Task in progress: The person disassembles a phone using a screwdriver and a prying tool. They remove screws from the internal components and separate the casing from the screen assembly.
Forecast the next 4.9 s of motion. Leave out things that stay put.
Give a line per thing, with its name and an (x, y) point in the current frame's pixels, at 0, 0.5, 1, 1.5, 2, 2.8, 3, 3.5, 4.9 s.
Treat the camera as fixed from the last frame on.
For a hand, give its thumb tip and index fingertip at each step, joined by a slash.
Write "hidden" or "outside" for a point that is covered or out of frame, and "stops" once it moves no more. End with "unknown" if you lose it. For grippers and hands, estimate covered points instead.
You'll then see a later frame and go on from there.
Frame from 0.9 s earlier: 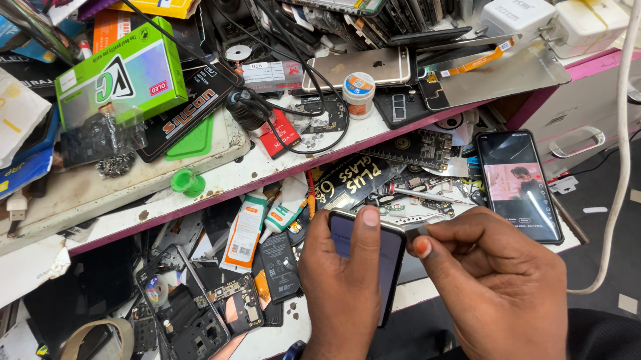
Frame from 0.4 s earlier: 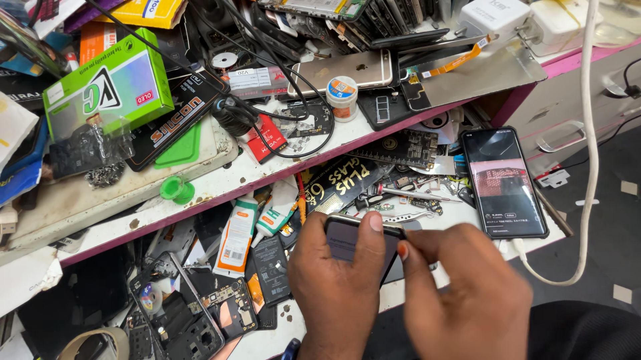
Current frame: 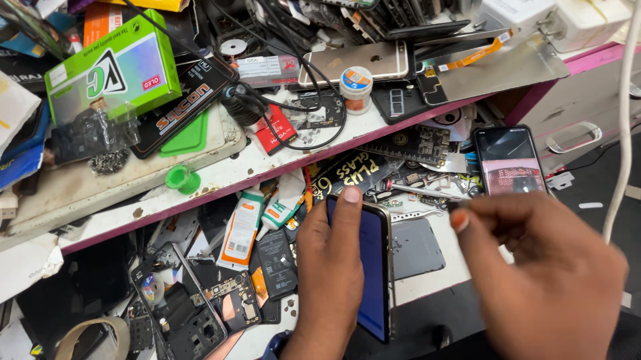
smartphone with exposed battery: (366, 265) (392, 273) (356, 258) (365, 259) (370, 262) (396, 293) (405, 293) (399, 289) (416, 292)
silver phone casing frame: (389, 268) (415, 278) (358, 258) (378, 264) (389, 267) (421, 294) (422, 289) (409, 284) (353, 294)
black motherboard cover plate: hidden hidden (336, 208) (358, 214) (365, 213) (415, 251) (419, 248) (408, 244) (410, 242)
left hand: (349, 193)/(367, 214) (423, 250)/(394, 193) (295, 199)/(352, 173) (300, 190)/(378, 178) (307, 191)/(388, 188) (381, 215)/(426, 238) (385, 221)/(432, 239) (374, 210)/(424, 224) (324, 206)/(415, 213)
right hand: (464, 222)/(475, 214) (450, 232)/(437, 198) (388, 269)/(383, 244) (388, 268)/(413, 269) (399, 258)/(417, 251) (437, 236)/(435, 224) (441, 220)/(442, 209) (446, 226)/(441, 208) (428, 274)/(412, 241)

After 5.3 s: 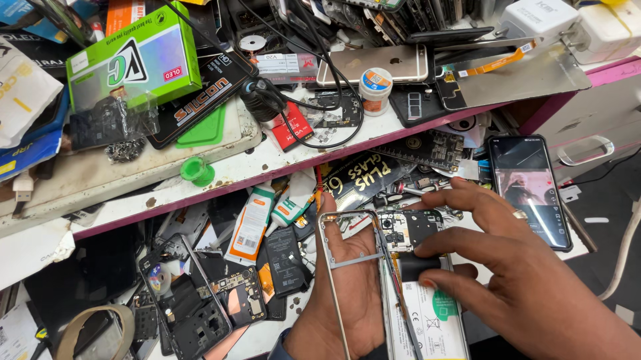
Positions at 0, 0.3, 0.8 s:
smartphone with exposed battery: (423, 290) (431, 295) (443, 301)
silver phone casing frame: (363, 290) (366, 294) (386, 300)
black motherboard cover plate: (413, 238) (407, 231) (455, 211)
left hand: (322, 199)/(417, 202) (311, 198)/(410, 191) (337, 202)/(455, 208)
right hand: (427, 284)/(424, 259) (439, 261)/(438, 237) (483, 206)/(482, 196)

